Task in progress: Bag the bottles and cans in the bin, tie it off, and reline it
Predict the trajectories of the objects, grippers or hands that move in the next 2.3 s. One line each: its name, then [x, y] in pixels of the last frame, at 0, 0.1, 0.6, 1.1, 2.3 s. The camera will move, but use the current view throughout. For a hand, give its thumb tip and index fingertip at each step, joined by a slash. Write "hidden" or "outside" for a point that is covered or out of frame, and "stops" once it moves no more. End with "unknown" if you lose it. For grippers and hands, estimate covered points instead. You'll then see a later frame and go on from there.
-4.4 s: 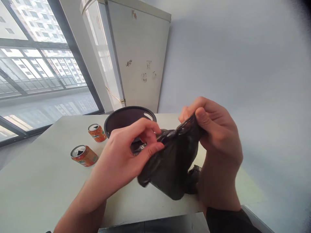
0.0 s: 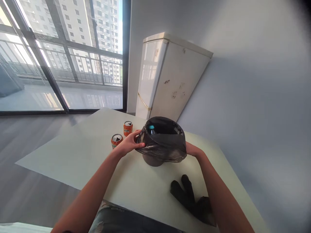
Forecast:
orange soda can: [117, 140] [117, 140] [117, 140] [111, 135] [156, 134]
orange soda can: [128, 128] [128, 128] [128, 128] [128, 128] [123, 121]
left hand: [146, 145]/[149, 132] [147, 145]/[148, 134] [135, 151]/[127, 139] [120, 136]/[110, 127] [126, 120]/[116, 114]
right hand: [176, 153]/[170, 143] [173, 153]/[169, 143] [180, 149]/[174, 139] stops

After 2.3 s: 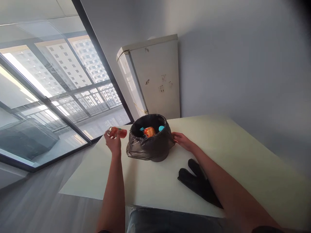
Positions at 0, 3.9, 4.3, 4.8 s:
black trash bag with bottles: [150, 139] [149, 128] [143, 123] [144, 127]
orange soda can: [118, 133] [149, 130] hidden hidden
left hand: [119, 131]/[111, 130] [128, 141]/[130, 125] [128, 111]/[131, 112] [132, 113]/[134, 116]
right hand: [174, 137]/[169, 136] [174, 133]/[177, 127] [163, 112]/[161, 112] [169, 104]/[168, 107]

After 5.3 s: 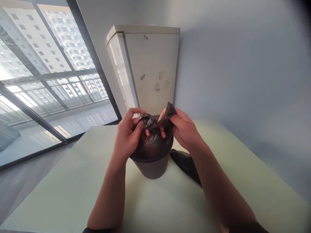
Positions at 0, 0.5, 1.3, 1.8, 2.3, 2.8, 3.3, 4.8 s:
black trash bag with bottles: [153, 138] [157, 142] [155, 144] [155, 144] [156, 143] [152, 146] [149, 141] [243, 122]
left hand: [150, 121]/[148, 117] [163, 143]/[163, 142] [162, 133]/[159, 137] [160, 129]/[155, 124] [155, 127]/[160, 130] [155, 123]/[150, 138] [133, 118]/[132, 118] [146, 133]/[147, 135]
right hand: [167, 111]/[165, 119] [159, 116]/[159, 125] [152, 126]/[152, 125] [158, 115]/[160, 122] [160, 128]/[169, 118] [153, 134]/[157, 134] [165, 128]/[175, 136] [290, 94]/[244, 106]

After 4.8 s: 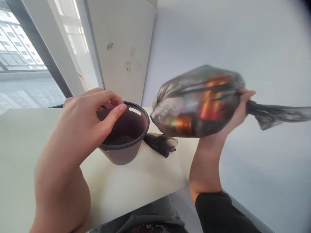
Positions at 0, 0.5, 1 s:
left hand: [123, 108]/[124, 111] [130, 112]/[123, 113] [124, 111]/[119, 111]

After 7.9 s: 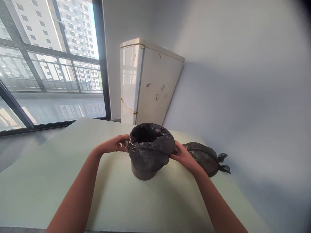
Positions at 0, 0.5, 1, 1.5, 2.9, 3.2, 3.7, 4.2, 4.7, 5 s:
empty black trash bag: [150, 146] [150, 148] [148, 149] [151, 151] [135, 153] [138, 151] [148, 145] [148, 141] [170, 119] [186, 121]
small purple plastic bin: [147, 162] [147, 162] [147, 162] [147, 162] [147, 162] [147, 162] [147, 162] [145, 150] [169, 129] [183, 131]
left hand: [129, 150]/[132, 145] [132, 163]/[133, 158] [126, 150]/[130, 143] [133, 163]/[137, 154] [130, 159]/[139, 142] [130, 158]/[139, 143] [131, 155]/[133, 148] [132, 153]/[135, 144] [129, 140]/[130, 130] [131, 141]/[134, 134]
right hand: [168, 154]/[165, 141] [163, 158]/[160, 156] [169, 157]/[166, 156] [179, 153]/[179, 147] [141, 146]/[144, 146] [164, 171]/[162, 162] [170, 171]/[168, 167] [163, 154]/[155, 150] [178, 126]/[178, 123] [193, 128]/[193, 124]

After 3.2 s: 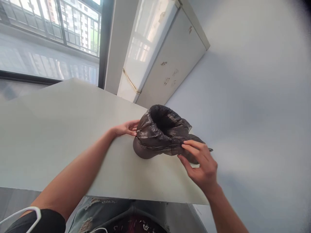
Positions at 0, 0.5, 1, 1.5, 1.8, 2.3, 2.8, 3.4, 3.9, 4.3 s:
black trash bag with bottles: [198, 145] [198, 145] [198, 145] [198, 145] [198, 145] [198, 145] [193, 147] [163, 136] [156, 130] [157, 130]
empty black trash bag: [163, 131] [159, 127] [159, 123] [182, 107] [194, 113] [199, 118] stops
small purple plastic bin: [151, 138] [151, 138] [151, 131] [175, 117] [186, 122] [190, 124] stops
left hand: [136, 136]/[146, 123] [135, 133]/[136, 127] [137, 132]/[139, 123] [136, 118]/[136, 108] [138, 119]/[139, 113] [137, 119]/[139, 114] [139, 121]/[140, 118] [145, 126]/[146, 123] [154, 142]/[158, 143] [151, 138]/[154, 139]
right hand: [181, 154]/[183, 146] [178, 155]/[179, 151] [177, 139]/[172, 133] [186, 116]/[187, 113] [197, 122]/[198, 118] [206, 132]/[202, 127] [206, 157]/[203, 147] [169, 153]/[170, 154] [161, 145]/[156, 147] [161, 144]/[159, 145]

